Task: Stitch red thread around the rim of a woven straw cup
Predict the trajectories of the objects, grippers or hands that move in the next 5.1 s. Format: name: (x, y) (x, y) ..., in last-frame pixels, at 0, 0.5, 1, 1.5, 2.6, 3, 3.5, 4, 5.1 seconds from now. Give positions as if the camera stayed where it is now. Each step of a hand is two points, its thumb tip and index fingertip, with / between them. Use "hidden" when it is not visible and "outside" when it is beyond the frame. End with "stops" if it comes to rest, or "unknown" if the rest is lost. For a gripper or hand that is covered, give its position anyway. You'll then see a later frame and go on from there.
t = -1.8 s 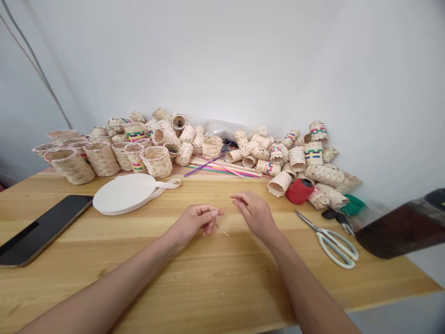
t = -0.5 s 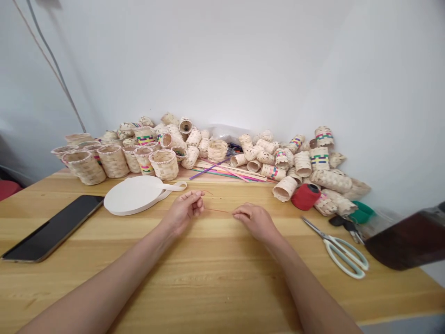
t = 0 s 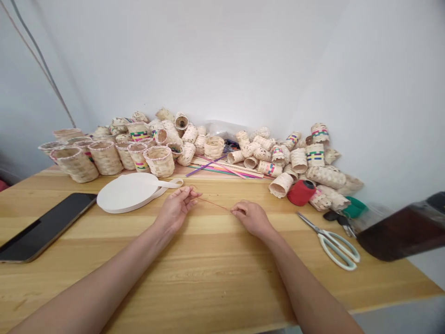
red thread with needle: (214, 204) (210, 206) (211, 205) (221, 213) (219, 216) (217, 215) (225, 206) (220, 202) (219, 201)
left hand: (192, 189)/(192, 190) (183, 184)/(183, 185) (190, 186)/(190, 186) (224, 219)/(227, 204) (224, 215)/(218, 222) (223, 217)/(215, 225) (216, 208)/(212, 215) (199, 200)/(198, 201) (201, 197)/(202, 180)
right hand: (235, 211)/(231, 215) (235, 212)/(232, 216) (234, 212)/(229, 216) (224, 213)/(219, 216) (221, 218)/(219, 216) (218, 220)/(215, 214) (234, 206)/(232, 208) (241, 203)/(239, 206) (236, 205)/(231, 199)

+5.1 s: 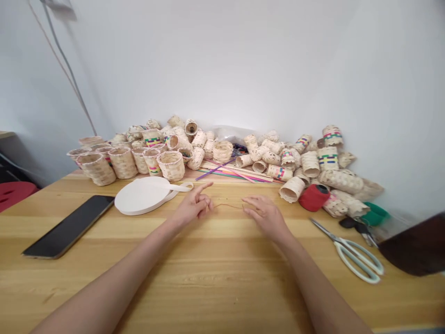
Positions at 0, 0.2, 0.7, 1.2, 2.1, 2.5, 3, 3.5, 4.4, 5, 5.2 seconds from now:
red thread with needle: (229, 205) (230, 206) (228, 222) (230, 209) (228, 213) (228, 214) (228, 212) (244, 210) (215, 206) (233, 215) (236, 213)
left hand: (212, 201)/(212, 183) (222, 220)/(229, 195) (228, 225)/(234, 200) (225, 216)/(226, 219) (227, 215)/(225, 222) (227, 216)/(226, 223) (224, 214)/(223, 221) (224, 212)/(221, 218) (231, 220)/(231, 227) (237, 218)/(233, 227) (238, 220)/(233, 229)
right hand: (246, 209)/(241, 203) (238, 213)/(233, 208) (230, 218)/(231, 223) (233, 216)/(231, 225) (230, 218)/(235, 223) (230, 219)/(233, 224) (235, 216)/(230, 211) (259, 199)/(256, 194) (236, 218)/(236, 222) (238, 208)/(239, 211) (245, 201)/(247, 205)

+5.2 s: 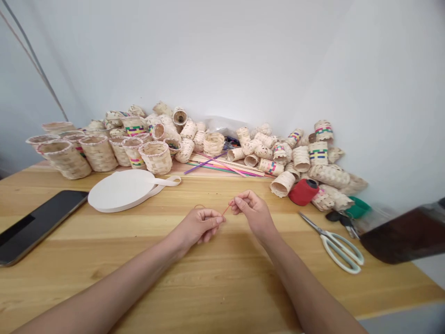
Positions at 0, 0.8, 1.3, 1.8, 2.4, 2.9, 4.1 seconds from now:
red thread with needle: (225, 210) (237, 207) (235, 210) (236, 219) (222, 193) (220, 193) (219, 197)
left hand: (227, 217)/(221, 226) (231, 225)/(227, 235) (228, 225)/(224, 237) (230, 239)/(223, 252) (211, 195)/(213, 193) (227, 211)/(232, 207) (228, 222)/(223, 232)
right hand: (235, 197)/(237, 201) (252, 189)/(255, 190) (250, 189)/(249, 189) (245, 193)/(244, 191) (230, 207)/(224, 198) (229, 209)/(224, 203) (224, 211)/(225, 215)

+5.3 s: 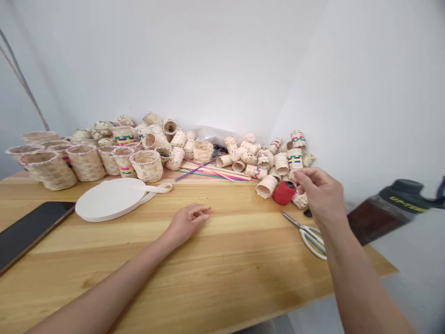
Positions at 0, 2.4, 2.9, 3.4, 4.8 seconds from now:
red thread with needle: (289, 186) (248, 194) stops
slim woven straw cup: (234, 148) (234, 141) (211, 187) (214, 207) (207, 216)
left hand: (208, 214)/(210, 211) (236, 144)/(230, 136) (209, 192)/(210, 182) (212, 219)/(205, 190) (207, 210)/(203, 195)

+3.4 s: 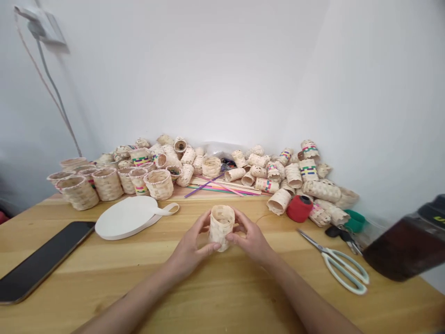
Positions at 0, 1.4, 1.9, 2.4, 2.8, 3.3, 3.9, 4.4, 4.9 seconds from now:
slim woven straw cup: (222, 227) (216, 236) (228, 185) (234, 193) stops
woven straw cup with jagged rim: (279, 201) (279, 201) (279, 201) (275, 203) (281, 173) (273, 197) (191, 236) (193, 240) (192, 243)
left hand: (219, 241)/(213, 209) (215, 231)/(210, 214) (224, 173)/(227, 178) (276, 231)/(275, 217) (281, 247)/(278, 227) (244, 209)/(240, 190) (189, 230)/(197, 212) (187, 244)/(192, 215) (190, 243)/(193, 221)
right hand: (224, 236)/(225, 207) (243, 218)/(241, 197) (293, 188)/(278, 183) (272, 199)/(270, 194) (287, 173)/(281, 171) (279, 196)/(268, 175) (193, 236)/(192, 216) (199, 237)/(198, 217) (197, 241)/(196, 222)

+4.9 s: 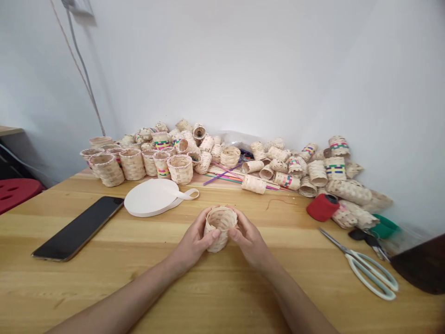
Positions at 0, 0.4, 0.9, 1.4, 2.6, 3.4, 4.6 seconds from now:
woven straw cup with jagged rim: (220, 228) (221, 229) (211, 238) (217, 245) (229, 243) (227, 239) (222, 249)
white-handled scissors: (360, 264) (360, 264) (354, 261) hidden (259, 276) (279, 268) (263, 271)
left hand: (222, 228)/(221, 208) (221, 225)/(218, 206) (205, 208)/(225, 220) (217, 224)/(226, 221) (229, 254)/(229, 216) (231, 253)/(228, 212) (226, 246)/(233, 220)
right hand: (229, 227)/(224, 209) (232, 229)/(226, 210) (372, 272)/(357, 260) unknown

